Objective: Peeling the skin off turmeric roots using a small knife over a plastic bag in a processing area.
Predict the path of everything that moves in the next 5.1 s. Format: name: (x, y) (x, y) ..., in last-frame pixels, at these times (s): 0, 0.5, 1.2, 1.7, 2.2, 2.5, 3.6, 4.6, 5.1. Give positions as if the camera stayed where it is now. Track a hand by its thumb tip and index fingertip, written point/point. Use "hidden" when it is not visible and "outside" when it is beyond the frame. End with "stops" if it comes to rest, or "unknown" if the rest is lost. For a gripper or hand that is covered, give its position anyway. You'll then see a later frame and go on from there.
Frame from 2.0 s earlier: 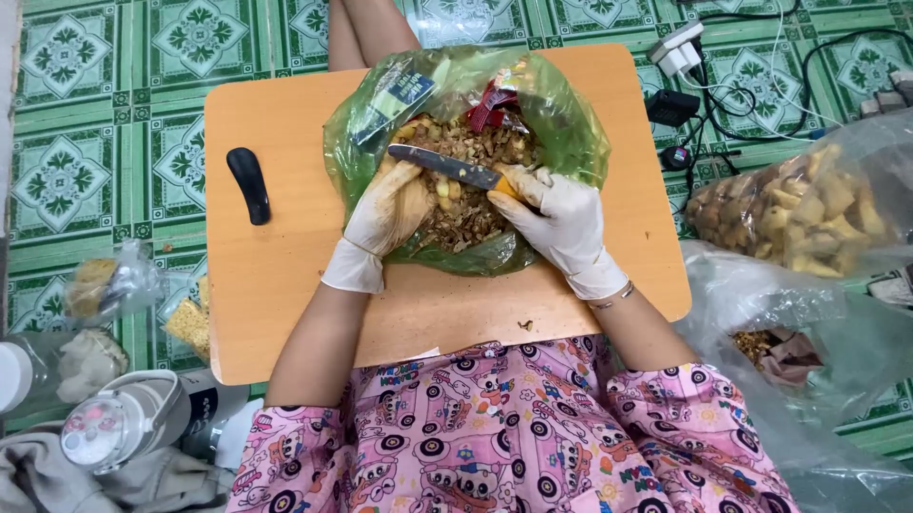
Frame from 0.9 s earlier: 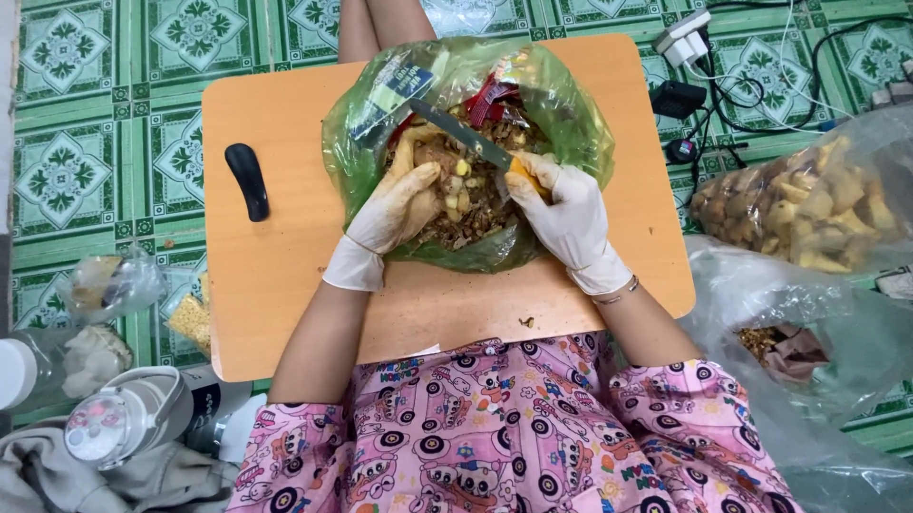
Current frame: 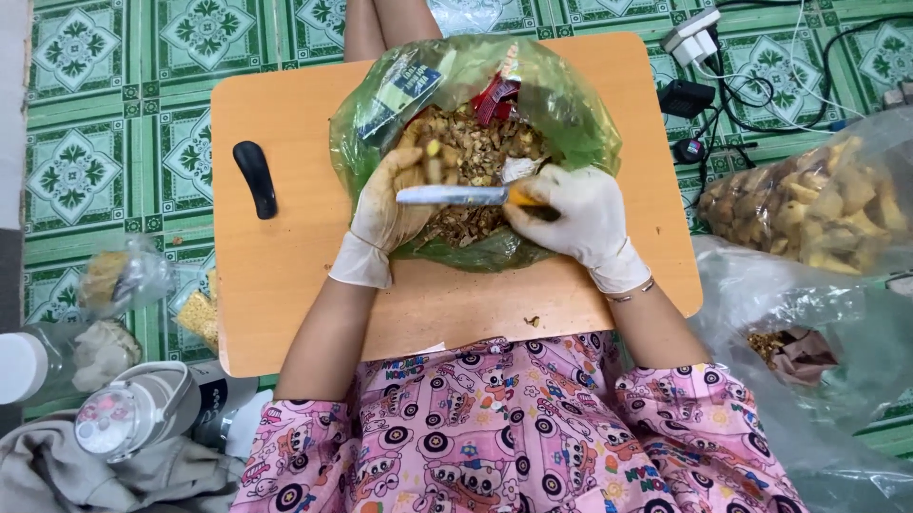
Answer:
small knife with orange handle: (475, 195) (463, 211) (455, 210) (455, 208) (458, 204) (458, 199) stops
knobbly turmeric root: (434, 165) (417, 168) (419, 168) (421, 169) (418, 169) stops
left hand: (420, 154)/(426, 124) (391, 156)/(432, 150) (450, 184)/(455, 151) (417, 167)/(412, 131) (443, 183)/(416, 139) (402, 156)/(405, 132) (409, 163)/(409, 133) (394, 156)/(412, 145) (409, 166)/(412, 138)
right hand: (510, 204)/(519, 198) (496, 212)/(506, 203) (488, 213)/(498, 202) (487, 211)/(496, 202) (491, 210)/(501, 205) (490, 206)/(501, 199) stops

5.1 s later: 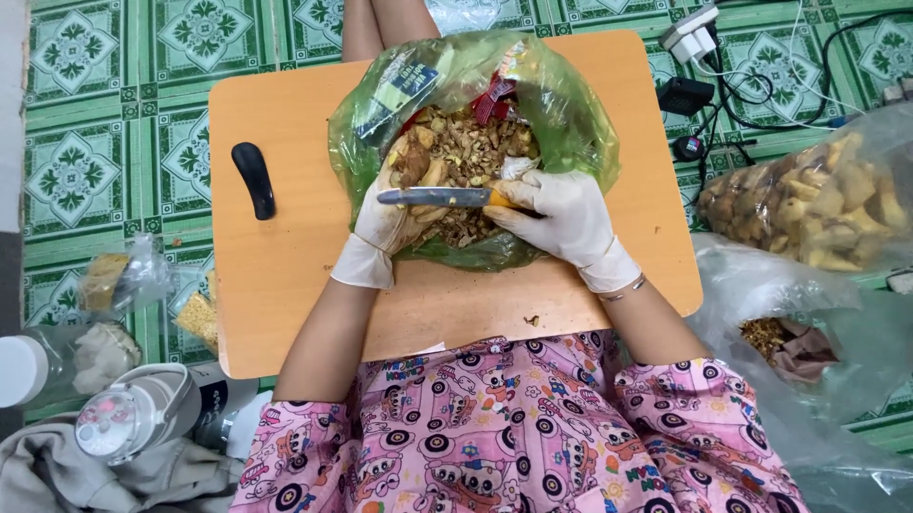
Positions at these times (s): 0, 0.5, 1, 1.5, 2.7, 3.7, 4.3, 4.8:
small knife with orange handle: (458, 197) (456, 194) (458, 199) (460, 204) (472, 190) (474, 170) (478, 168) (491, 161)
knobbly turmeric root: (411, 165) (411, 165) (413, 165) (411, 164) (415, 161) (377, 161) (383, 160) (402, 158)
left hand: (406, 166)/(409, 138) (401, 161)/(404, 139) (405, 163)/(409, 140) (391, 148)/(416, 143) (389, 147)/(440, 148) (365, 128)/(371, 182) (366, 131)/(404, 134) (390, 136)/(427, 139)
right hand: (487, 205)/(499, 196) (489, 198)/(496, 191) (486, 208)/(498, 199) (490, 210)/(500, 202) (501, 197)/(515, 191) (507, 185)/(514, 173) (512, 186)/(521, 182) (522, 183)/(531, 172)

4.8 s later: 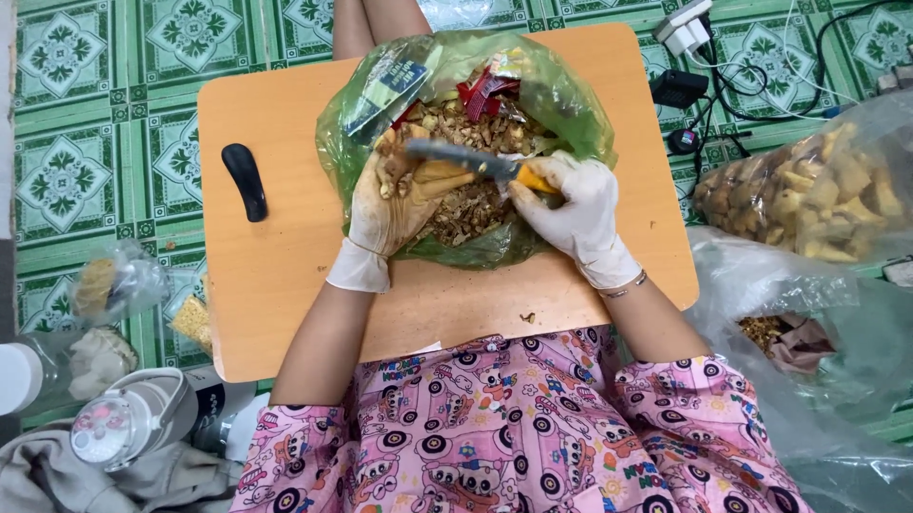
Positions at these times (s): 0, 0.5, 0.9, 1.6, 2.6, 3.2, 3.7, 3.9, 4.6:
small knife with orange handle: (484, 162) (474, 175) (452, 204) (451, 201) (453, 200) (445, 203) (444, 202) (439, 206) (445, 199)
knobbly turmeric root: (395, 161) (399, 161) (410, 161) (408, 165) (412, 163) (428, 170) (424, 175) (436, 179) (424, 172)
left hand: (383, 139)/(420, 142) (389, 142)/(434, 115) (397, 147)/(432, 129) (378, 147)/(431, 133) (408, 157)/(411, 123) (412, 128)/(425, 153) (415, 138)/(425, 162) (425, 138)/(441, 145) (410, 142)/(423, 151)
right hand: (515, 183)/(523, 173) (500, 198)/(515, 161) (485, 213)/(498, 200) (482, 212)/(496, 197) (485, 207)/(497, 197) (479, 206)/(497, 196) (477, 208)/(492, 195) (474, 210)/(488, 198) (482, 206)/(497, 197)

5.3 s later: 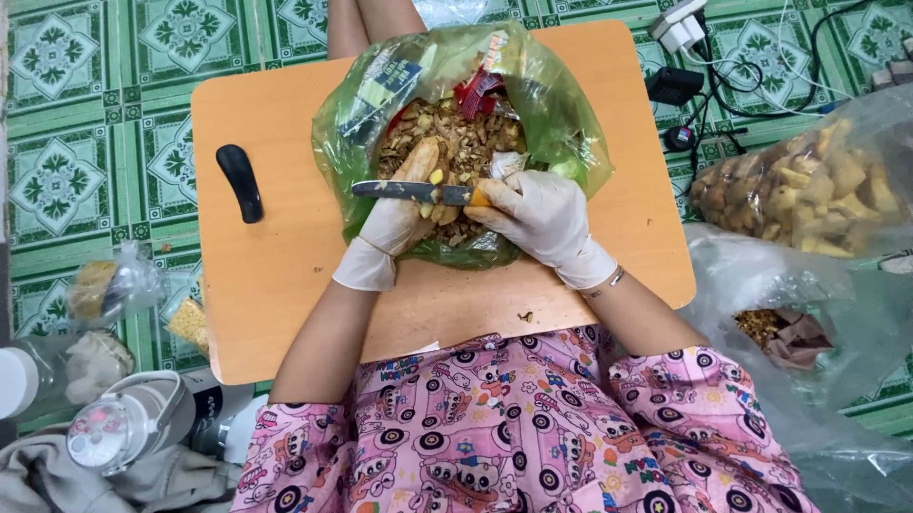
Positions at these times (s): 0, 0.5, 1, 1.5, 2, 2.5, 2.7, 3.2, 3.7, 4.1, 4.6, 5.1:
small knife with orange handle: (435, 194) (432, 197) (430, 205) (468, 201) (471, 161) (457, 170) (454, 173) (455, 169) (453, 164) (445, 168) (442, 172) (446, 165)
knobbly turmeric root: (435, 182) (434, 186) (434, 189) (429, 177) (433, 186) (430, 185) (429, 186) (424, 182) (421, 177) (418, 177) (418, 182) (409, 173)
left hand: (432, 164)/(439, 151) (432, 169)/(437, 150) (426, 168)/(442, 155) (403, 135)/(419, 142) (423, 150)/(445, 138) (421, 158)/(438, 148) (421, 156)/(436, 150) (420, 150)/(436, 163) (415, 160)/(436, 153) (421, 161)/(447, 143) (417, 168)/(433, 146) (408, 157)/(430, 142)
right hand: (471, 203)/(484, 193) (468, 205)/(482, 193) (468, 205)/(474, 186) (484, 214)/(489, 182) (511, 179)/(507, 158) (500, 185)/(501, 170) (497, 186)/(499, 170) (495, 187)/(497, 166) (495, 181)/(496, 163) (490, 180)/(490, 167) (485, 190)/(488, 179) (490, 183)/(492, 173)

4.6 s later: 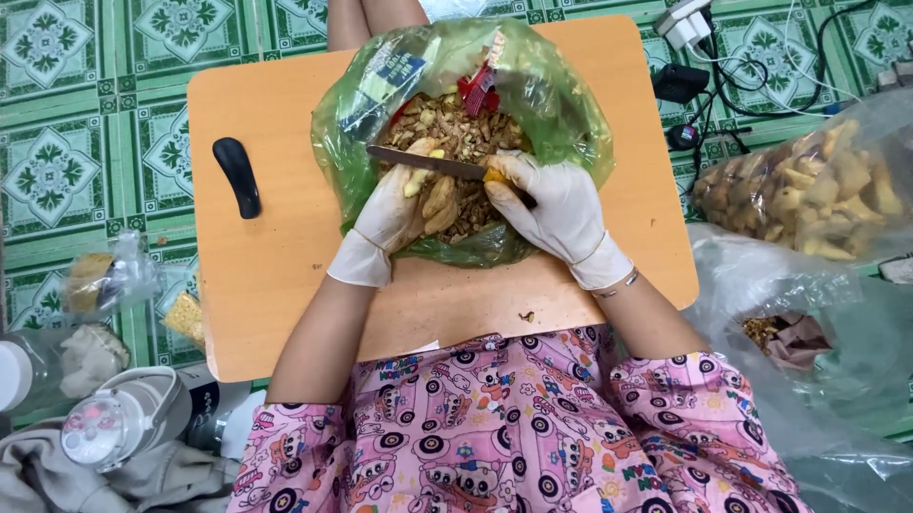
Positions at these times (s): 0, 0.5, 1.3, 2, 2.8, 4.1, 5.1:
small knife with orange handle: (447, 167) (451, 159) (452, 175) (453, 177) (472, 167) (440, 210) (438, 209)
knobbly turmeric root: (421, 175) (412, 166) (414, 166) (415, 161) (414, 176) (400, 161) (407, 165)
left hand: (420, 162)/(436, 139) (411, 150)/(434, 135) (417, 145)/(435, 163) (404, 140)/(406, 182) (393, 139)/(419, 187) (360, 151)/(392, 134) (388, 132)/(438, 115)
right hand: (490, 185)/(493, 175) (495, 179)/(497, 168) (496, 188)/(495, 170) (493, 184)/(486, 161) (503, 186)/(498, 153) (472, 208)/(481, 189) (469, 210)/(476, 187)

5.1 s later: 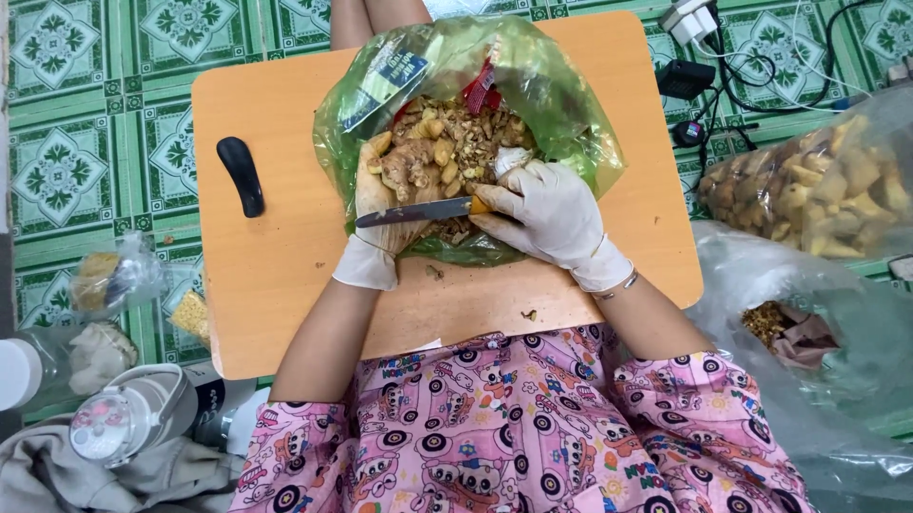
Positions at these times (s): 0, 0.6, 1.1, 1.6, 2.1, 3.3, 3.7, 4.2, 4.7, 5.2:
small knife with orange handle: (438, 209) (438, 207) (442, 219) (443, 213) (442, 219) (459, 214) (446, 208) (459, 208) (470, 204) (464, 201)
knobbly turmeric root: (408, 165) (409, 169) (412, 173) (407, 170) (414, 180) (416, 178) (423, 181) (414, 177) stops
left hand: (389, 133)/(438, 115) (379, 137)/(416, 142) (392, 130)/(438, 145) (387, 130)/(434, 141) (400, 134)/(441, 155) (390, 137)/(438, 156) (407, 139)/(444, 159) (399, 136)/(438, 158) (407, 140)/(440, 162) (407, 141)/(442, 166)
right hand: (469, 210)/(477, 187) (473, 208)/(476, 185) (475, 219)/(485, 200) (476, 214)/(487, 197) (479, 218)/(491, 200) (489, 209)/(511, 198) (480, 209)/(496, 195) (493, 208)/(509, 197) (500, 209)/(520, 196) (499, 203)/(511, 191)

